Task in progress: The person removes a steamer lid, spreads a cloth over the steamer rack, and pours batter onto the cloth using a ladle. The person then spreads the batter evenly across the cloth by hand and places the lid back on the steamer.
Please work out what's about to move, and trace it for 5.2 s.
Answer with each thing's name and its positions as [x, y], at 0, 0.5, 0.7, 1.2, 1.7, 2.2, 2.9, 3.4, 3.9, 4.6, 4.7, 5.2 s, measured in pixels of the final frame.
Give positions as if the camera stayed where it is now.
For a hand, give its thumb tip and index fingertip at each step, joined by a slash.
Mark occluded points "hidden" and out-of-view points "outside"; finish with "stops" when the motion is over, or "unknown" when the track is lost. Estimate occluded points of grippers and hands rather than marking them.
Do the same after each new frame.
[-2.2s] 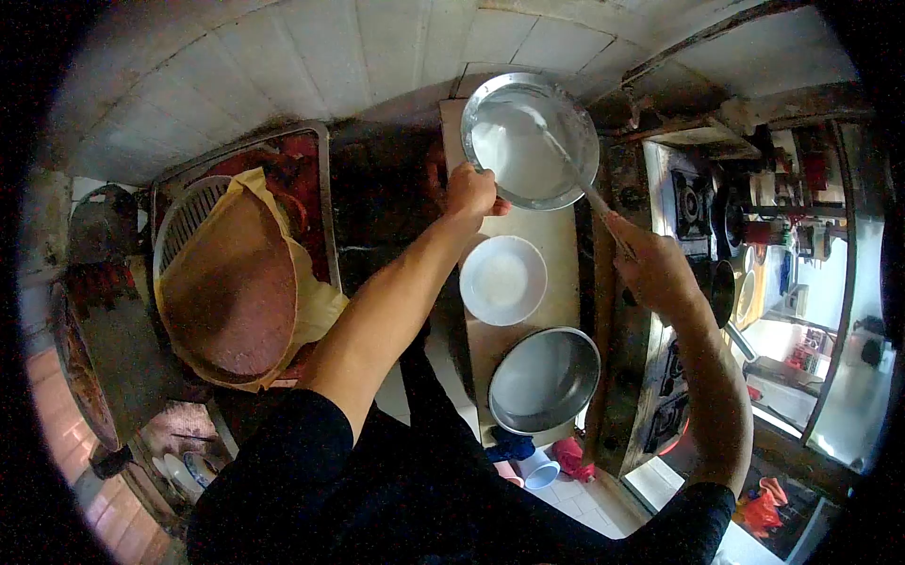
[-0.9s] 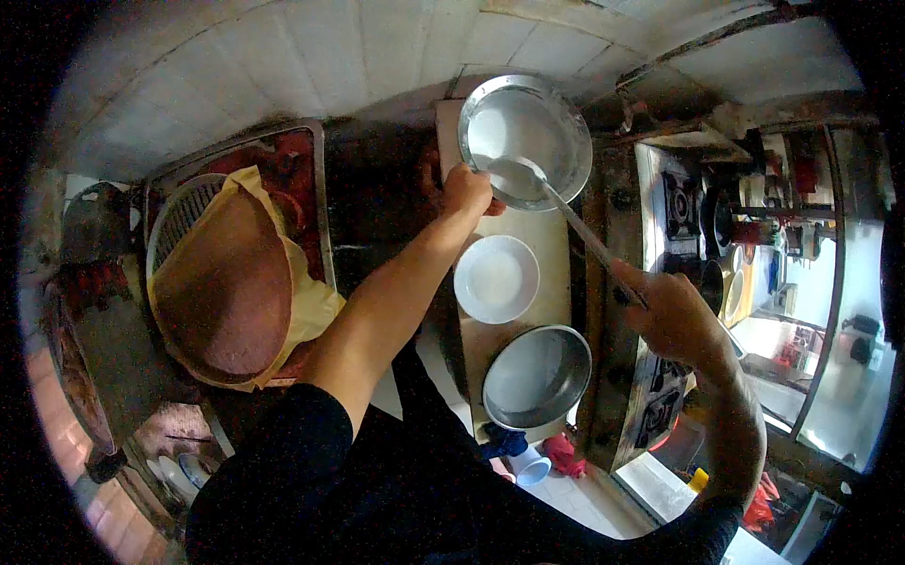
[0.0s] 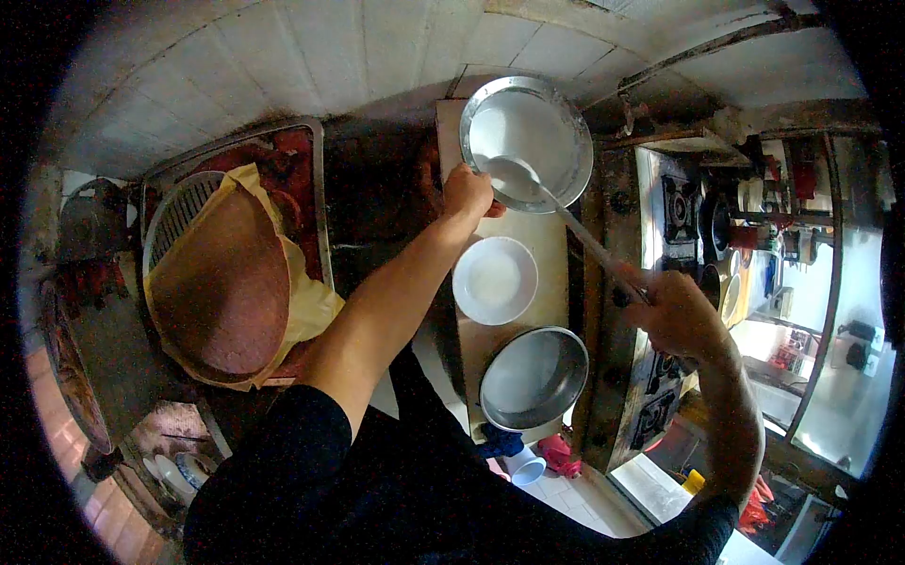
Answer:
steel basin of batter: [526, 144] [527, 145] [525, 143] [526, 143] [527, 142] [525, 141] [525, 142] [524, 142] [534, 144] [547, 157] stops
long-handled metal ladle: [563, 213] [587, 175] [586, 210] [579, 179] [563, 194] [566, 206] [593, 189] [567, 192] [597, 207] [591, 224] [581, 235] [560, 241]
right hand: [631, 306]/[616, 260] [627, 251]/[622, 211] [639, 293]/[626, 255] [616, 257]/[612, 214] [614, 279]/[603, 234] [633, 303]/[620, 254] [633, 268]/[627, 228] [610, 270]/[607, 233] [640, 300]/[645, 281] [624, 313]/[631, 305] [616, 316]/[620, 312] [601, 310]/[588, 312]

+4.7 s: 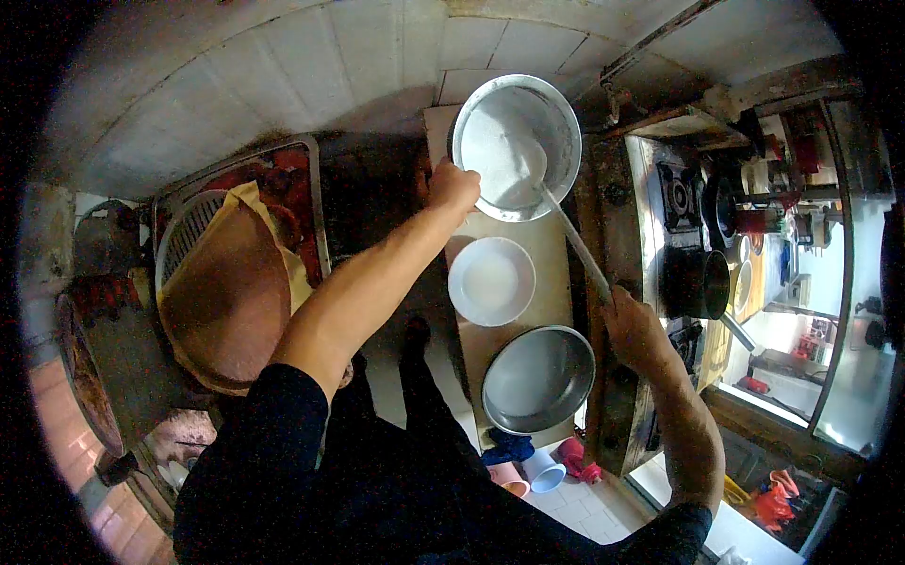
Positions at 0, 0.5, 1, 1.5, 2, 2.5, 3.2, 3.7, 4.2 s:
long-handled metal ladle: [567, 226] [545, 234] [559, 222] [565, 227] [567, 230] [570, 237] [583, 247] [613, 251] [550, 305]
white shallow bowl: [491, 281] [491, 281] [491, 281] [491, 281] [491, 281] [444, 261] [417, 181] [442, 163] [432, 175]
left hand: [473, 179]/[464, 169] [473, 181]/[468, 173] [477, 175]/[474, 167] [456, 248]/[441, 256] [454, 292]/[453, 297] [398, 280]/[399, 288] [375, 209]/[378, 223] [402, 188]/[404, 204] [393, 201]/[397, 216]
right hand: [609, 308]/[614, 303] [592, 302]/[580, 306] [604, 301]/[591, 306] [610, 304]/[599, 307] [612, 308]/[601, 321] [621, 318]/[608, 325] [636, 339]/[625, 354] [675, 365]/[656, 367] [621, 459]/[617, 448]

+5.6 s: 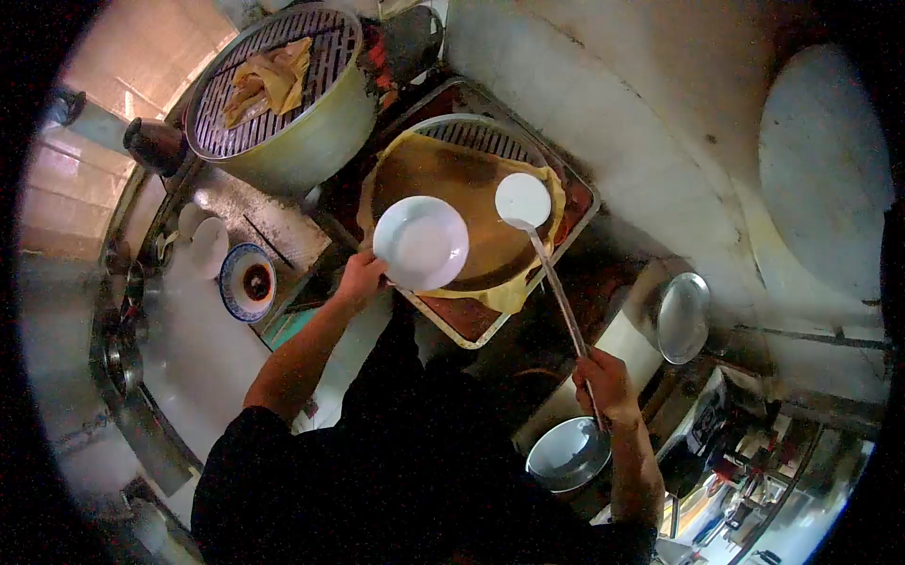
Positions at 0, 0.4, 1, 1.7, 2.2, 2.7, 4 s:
long-handled metal ladle: [554, 284] [551, 279] [532, 252] [454, 216] [449, 266] [549, 297] [553, 293]
white shallow bowl: [420, 243] [389, 254] [366, 250] [308, 260] [306, 267] [352, 261] [417, 283]
left hand: [385, 263]/[391, 260] [354, 277]/[361, 282] [331, 277]/[339, 279] [282, 298]/[290, 297] [280, 305]/[287, 305] [315, 291]/[323, 295] [372, 301]/[377, 308]
right hand: [582, 360]/[580, 374] [572, 340]/[571, 355] [555, 312]/[556, 327] [489, 266]/[492, 277] [492, 325]/[492, 327] [571, 373]/[572, 370] [545, 366]/[555, 365]

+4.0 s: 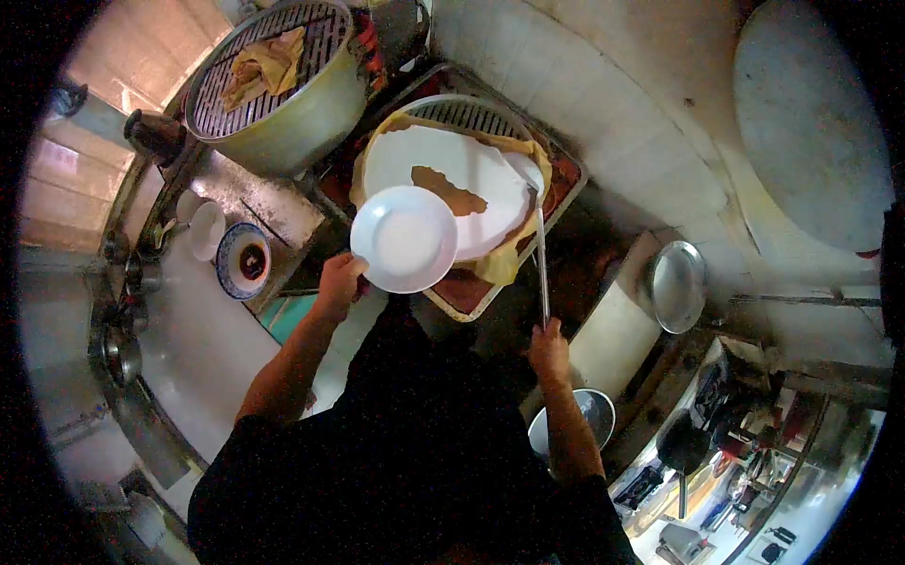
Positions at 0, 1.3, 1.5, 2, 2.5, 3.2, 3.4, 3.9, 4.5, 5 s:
long-handled metal ladle: [542, 256] [550, 267] [576, 298] [577, 373] [592, 397] [611, 381] stops
white shallow bowl: [404, 239] [467, 233] [511, 237] [604, 309] [623, 343] [618, 335] stops
left hand: [362, 261]/[367, 269] [426, 245]/[426, 254] [472, 242]/[470, 247] [575, 296]/[570, 300] [599, 337]/[595, 341] [453, 332]/[453, 315] [389, 321]/[384, 309] [328, 296]/[329, 297] [320, 293]/[321, 293] [317, 304]/[319, 303]
right hand: [538, 330]/[549, 329] [555, 351]/[545, 351] [569, 393]/[564, 393] [569, 442]/[577, 441] [573, 452]/[581, 451] [544, 346]/[556, 329] [484, 271]/[493, 248] [447, 185]/[454, 160] [398, 154]/[406, 131] [372, 165]/[371, 143]

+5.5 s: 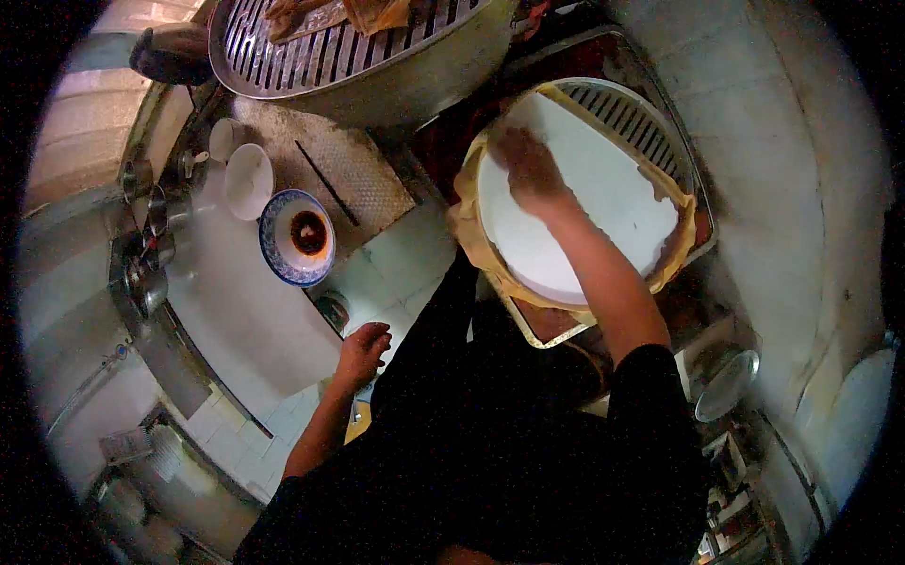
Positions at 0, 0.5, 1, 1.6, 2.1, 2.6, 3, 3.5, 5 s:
left hand: [387, 339]/[388, 330] [389, 347]/[389, 338] [400, 351]/[399, 341] [406, 344]/[409, 334] [409, 327]/[411, 313] [405, 317]/[409, 305] [395, 311]/[395, 296] [400, 316]/[400, 301] [379, 305]/[378, 295]
right hand: [517, 163]/[501, 140] [537, 172]/[520, 151] [587, 306]/[573, 287] [563, 307]/[583, 290] [592, 284]/[625, 273] [613, 266]/[648, 263] [634, 242]/[665, 239] [533, 280]/[556, 255] [544, 216]/[569, 196]

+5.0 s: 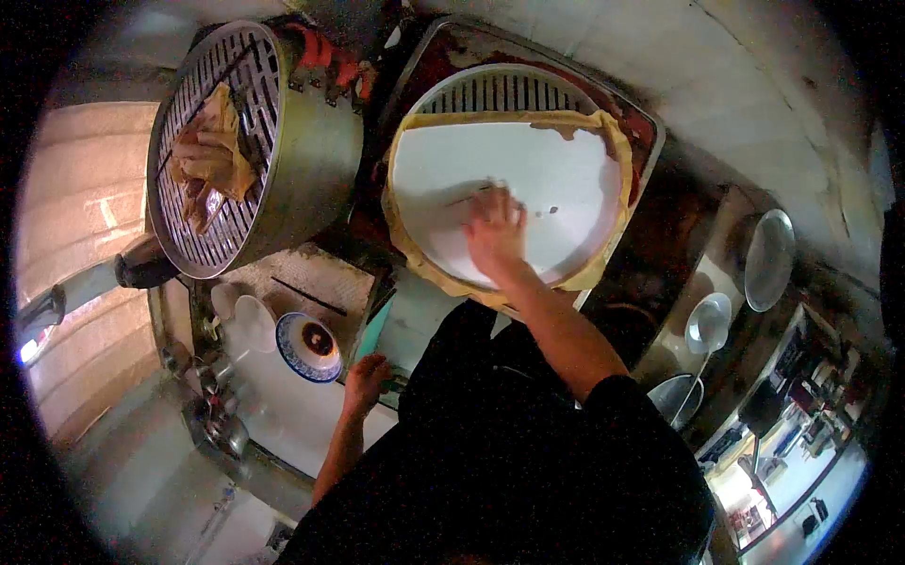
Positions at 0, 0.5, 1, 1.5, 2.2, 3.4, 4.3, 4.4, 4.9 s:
left hand: [385, 369]/[384, 361] [386, 366]/[382, 354] [383, 366]/[383, 359] [383, 367]/[381, 359] [381, 366]/[379, 357] [382, 367]/[381, 359] [372, 384]/[372, 380] stops
right hand: [468, 227]/[478, 196] [502, 231]/[513, 202] [493, 196]/[509, 167] [518, 172]/[534, 146] [537, 166]/[557, 142] [508, 238]/[528, 206] [419, 180]/[423, 149] [410, 177]/[407, 147] [434, 188]/[428, 162]

